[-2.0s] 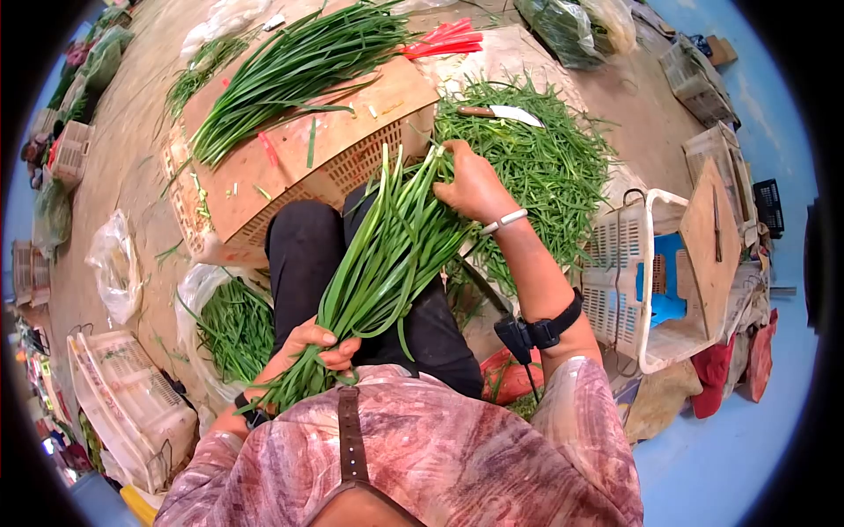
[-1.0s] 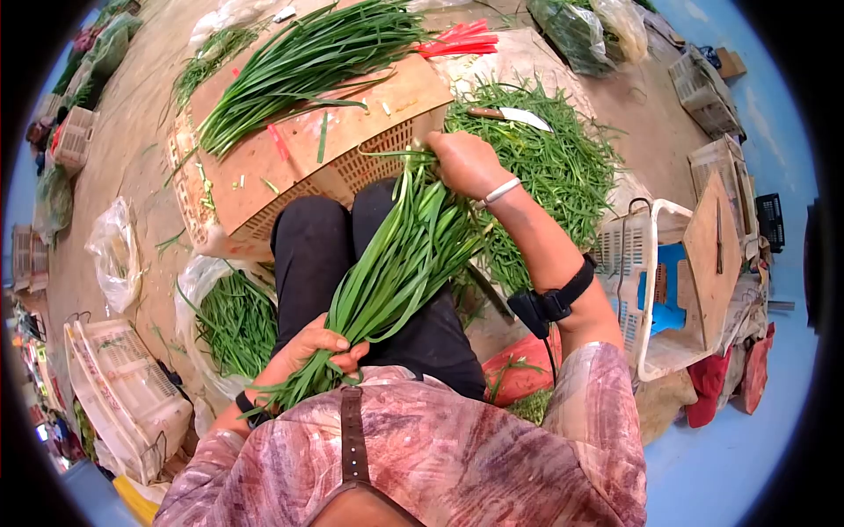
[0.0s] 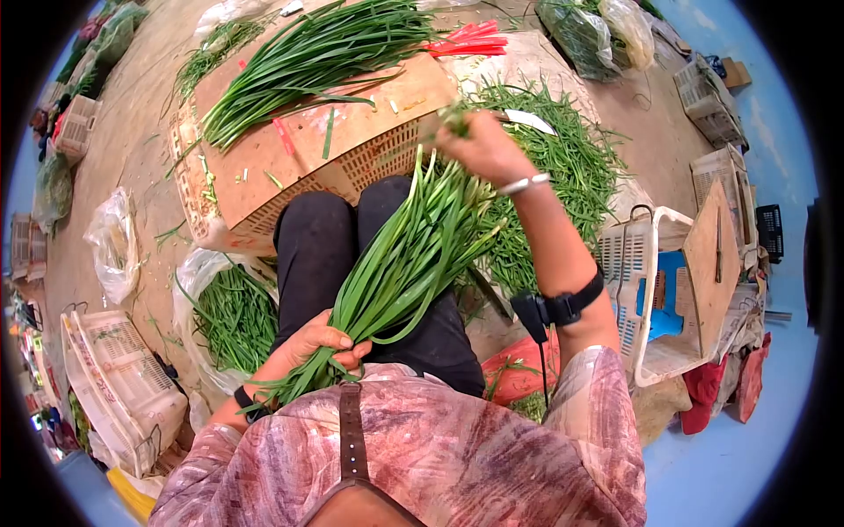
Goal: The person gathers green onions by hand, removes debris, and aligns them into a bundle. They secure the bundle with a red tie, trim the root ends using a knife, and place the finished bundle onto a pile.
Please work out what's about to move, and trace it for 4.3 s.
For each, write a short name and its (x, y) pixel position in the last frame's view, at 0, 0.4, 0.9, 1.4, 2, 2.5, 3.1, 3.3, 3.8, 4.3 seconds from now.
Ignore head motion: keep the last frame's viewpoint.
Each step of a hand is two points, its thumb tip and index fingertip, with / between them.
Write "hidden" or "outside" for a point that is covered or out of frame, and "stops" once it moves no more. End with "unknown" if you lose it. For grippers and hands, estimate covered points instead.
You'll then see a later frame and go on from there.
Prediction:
bunch of green onions: (398, 263) (394, 270) (399, 265) (400, 263) (384, 266) (382, 266) (382, 265) (380, 268) (385, 266) (396, 267)
left hand: (349, 339)/(376, 318) (349, 341)/(377, 320) (336, 335)/(364, 330) (341, 347)/(370, 321) (338, 353)/(361, 335) (334, 347)/(359, 337) (337, 347)/(365, 335) (336, 346)/(365, 334) (338, 345)/(368, 329) (340, 351)/(363, 337)
right hand: (436, 139)/(443, 138) (436, 154)/(437, 144) (600, 101)/(612, 103) (472, 182)/(482, 193) (497, 139)/(494, 155) (471, 220)/(485, 195) (480, 169)/(479, 157) (434, 194)/(424, 177) (556, 136)/(562, 146) (504, 220)/(491, 196)

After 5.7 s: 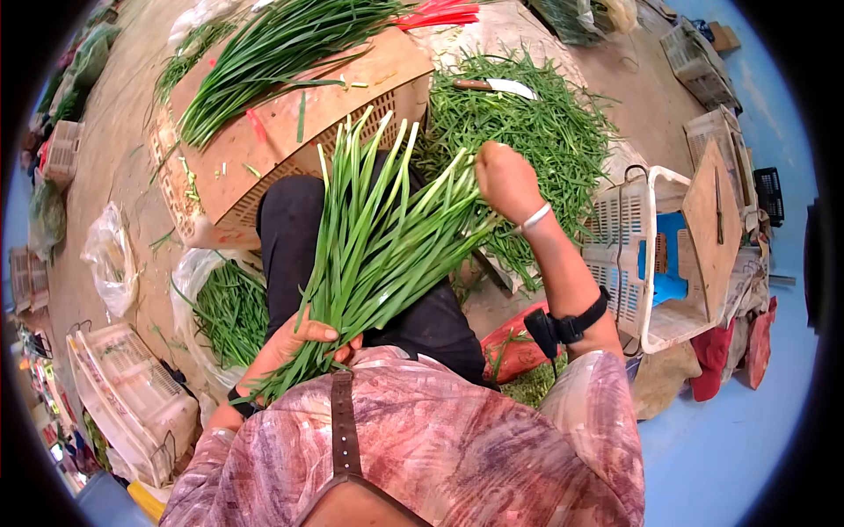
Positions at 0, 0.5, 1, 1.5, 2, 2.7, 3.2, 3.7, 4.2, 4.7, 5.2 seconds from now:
bunch of green onions: (372, 250) (377, 246) (371, 251) (364, 257) (357, 263) (369, 255) (372, 256) (371, 259) (373, 256) (343, 279) (271, 321)
left hand: (333, 331)/(357, 319) (336, 331)/(357, 320) (334, 332)/(357, 320) (329, 328)/(352, 309) (327, 324)/(354, 311) (329, 326)/(356, 308) (330, 327)/(356, 309) (328, 326)/(357, 311) (332, 324)/(364, 301) (328, 329)/(356, 333) (286, 254)/(351, 292)
right hand: (482, 159)/(486, 161) (461, 169)/(452, 166) (461, 139)/(456, 138) (516, 177)/(517, 160) (520, 172)/(515, 166) (512, 148)/(504, 141) (569, 136)/(566, 135) (475, 191)/(478, 196) (570, 144)/(589, 130) (369, 304)/(316, 273) (339, 250)/(314, 212)

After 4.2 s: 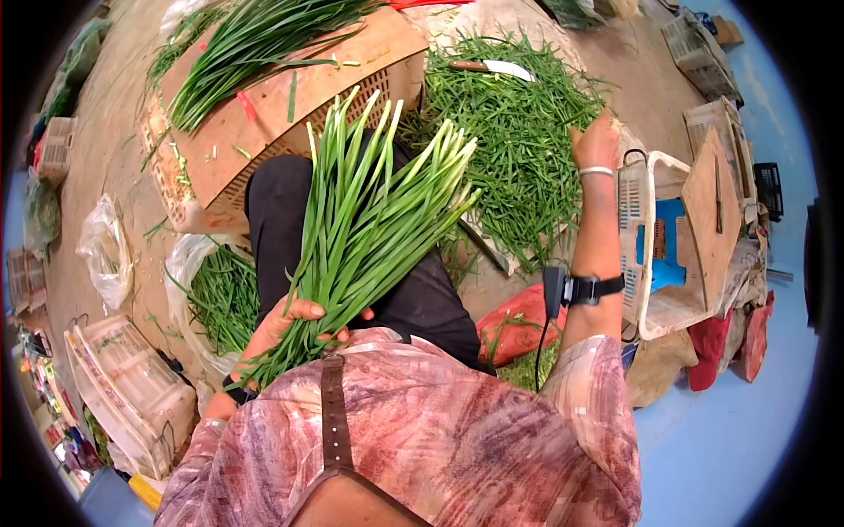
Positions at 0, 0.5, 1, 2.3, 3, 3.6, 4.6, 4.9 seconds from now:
bunch of green onions: (364, 235) (333, 258) (257, 302) (260, 84) (243, 77) (206, 1) outside (426, 12)
left hand: (321, 306)/(356, 281) (317, 310)/(347, 315) (268, 230)/(338, 270) (230, 122)/(267, 95) (269, 117)/(296, 100) (205, 79)/(229, 26) (306, 32)/outside (364, 130)/(295, 45)
right hand: (568, 123)/(588, 111) (360, 285)/(304, 252) (326, 227)/(299, 188) (286, 23)/(282, 34) (304, 47)/(303, 63) (193, 39)/(199, 23) outside (390, 23)/(395, 6)

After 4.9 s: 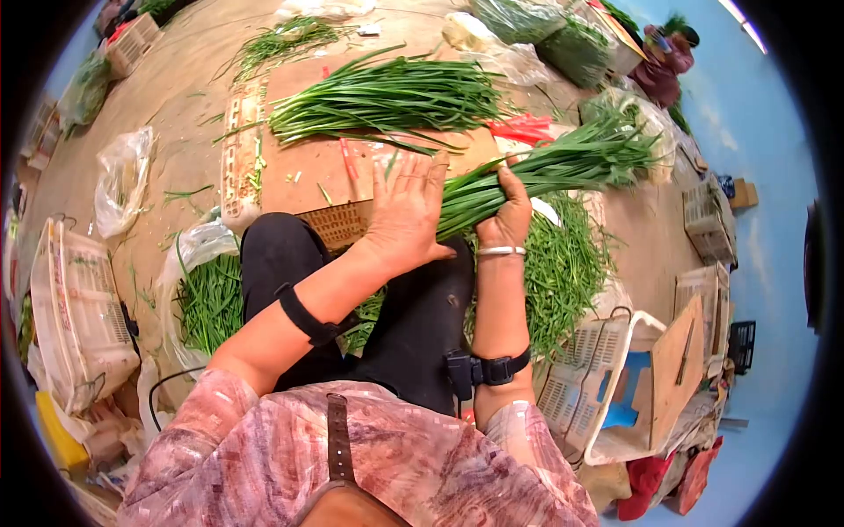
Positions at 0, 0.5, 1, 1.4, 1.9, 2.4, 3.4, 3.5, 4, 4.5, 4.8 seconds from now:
bunch of green onions: (534, 174) (566, 230) (455, 280) (460, 285) (422, 309) (374, 203) (352, 80) (354, 81) (336, 72) (346, 78) (341, 79)
left hand: (450, 240)/(441, 150) (468, 283)/(476, 266) (422, 334)/(433, 336) (400, 352)/(420, 335) (359, 350)/(366, 352) (300, 192)/(337, 225) (326, 130)/(333, 112) (328, 131)/(334, 110) (259, 92)/(249, 100) (274, 79)/(257, 69) (319, 85)/(308, 66)
right hand: (504, 165)/(511, 150) (543, 217)/(539, 216) (528, 297)/(537, 293) (404, 381)/(397, 309) (400, 315)/(388, 275) (392, 186)/(380, 172) (344, 85)/(336, 83) (345, 87)/(338, 85) (336, 81)/(326, 76) (337, 88)/(325, 85) (339, 89)/(326, 79)

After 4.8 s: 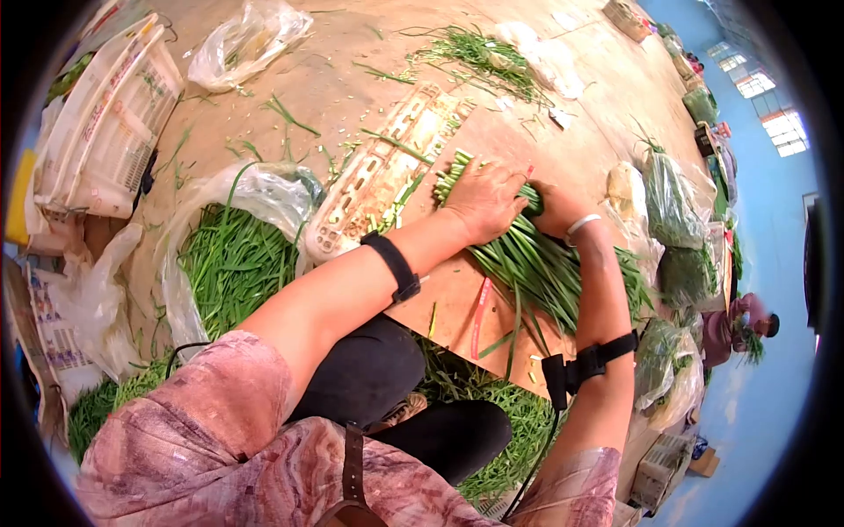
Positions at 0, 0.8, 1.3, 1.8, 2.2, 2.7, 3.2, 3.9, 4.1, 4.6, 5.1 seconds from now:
bunch of green onions: (543, 211) (519, 217) hidden hidden hidden hidden hidden hidden hidden hidden hidden
bunch of green onions: hidden hidden hidden hidden hidden (235, 307) (226, 288) (226, 274) (221, 271) (230, 256) (223, 272)
left hand: (523, 198)/(530, 164) (286, 170)/(284, 144) (226, 337)/(203, 316) (227, 340)/(210, 321) (222, 335)/(217, 328) (211, 337)/(200, 319) (191, 307)/(192, 291) (179, 286)/(179, 265) (197, 300)/(196, 278) (177, 297)/(158, 270) (222, 310)/(210, 283)
right hand: (531, 214)/(525, 183) (510, 242)/(530, 158) (507, 274)/(542, 221) (485, 305)/(516, 263) (480, 308)/(507, 269) (452, 313)/(457, 276) (186, 310)/(167, 282) (182, 276)/(180, 264) (177, 272)/(176, 260) (180, 263)/(177, 253) (173, 277)/(168, 265)

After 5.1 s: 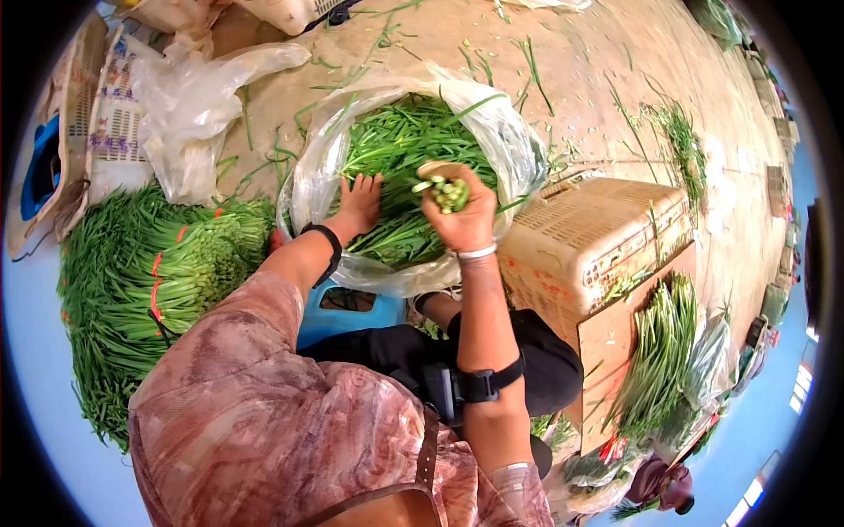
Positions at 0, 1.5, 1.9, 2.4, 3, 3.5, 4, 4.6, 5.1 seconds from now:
bunch of green onions: (443, 198) (508, 421) (497, 431) (507, 429) (511, 431) (502, 424) (498, 422) (491, 429) (519, 431)
left hand: (374, 207)/(378, 172) (512, 505)/(499, 481) (462, 491)/(477, 476) (482, 474)/(488, 467) (493, 495)/(492, 476) (498, 484)/(495, 471) (491, 484)/(490, 471) (474, 471)/(497, 464) (527, 458)/(549, 481)
right hand: (428, 189)/(434, 172) (595, 468)/(597, 464) (558, 488)/(559, 483) (525, 499)/(529, 492) (535, 497)/(540, 489) (509, 496)/(514, 489) (521, 481)/(528, 481) (542, 485)/(557, 476) (536, 506)/(541, 501)

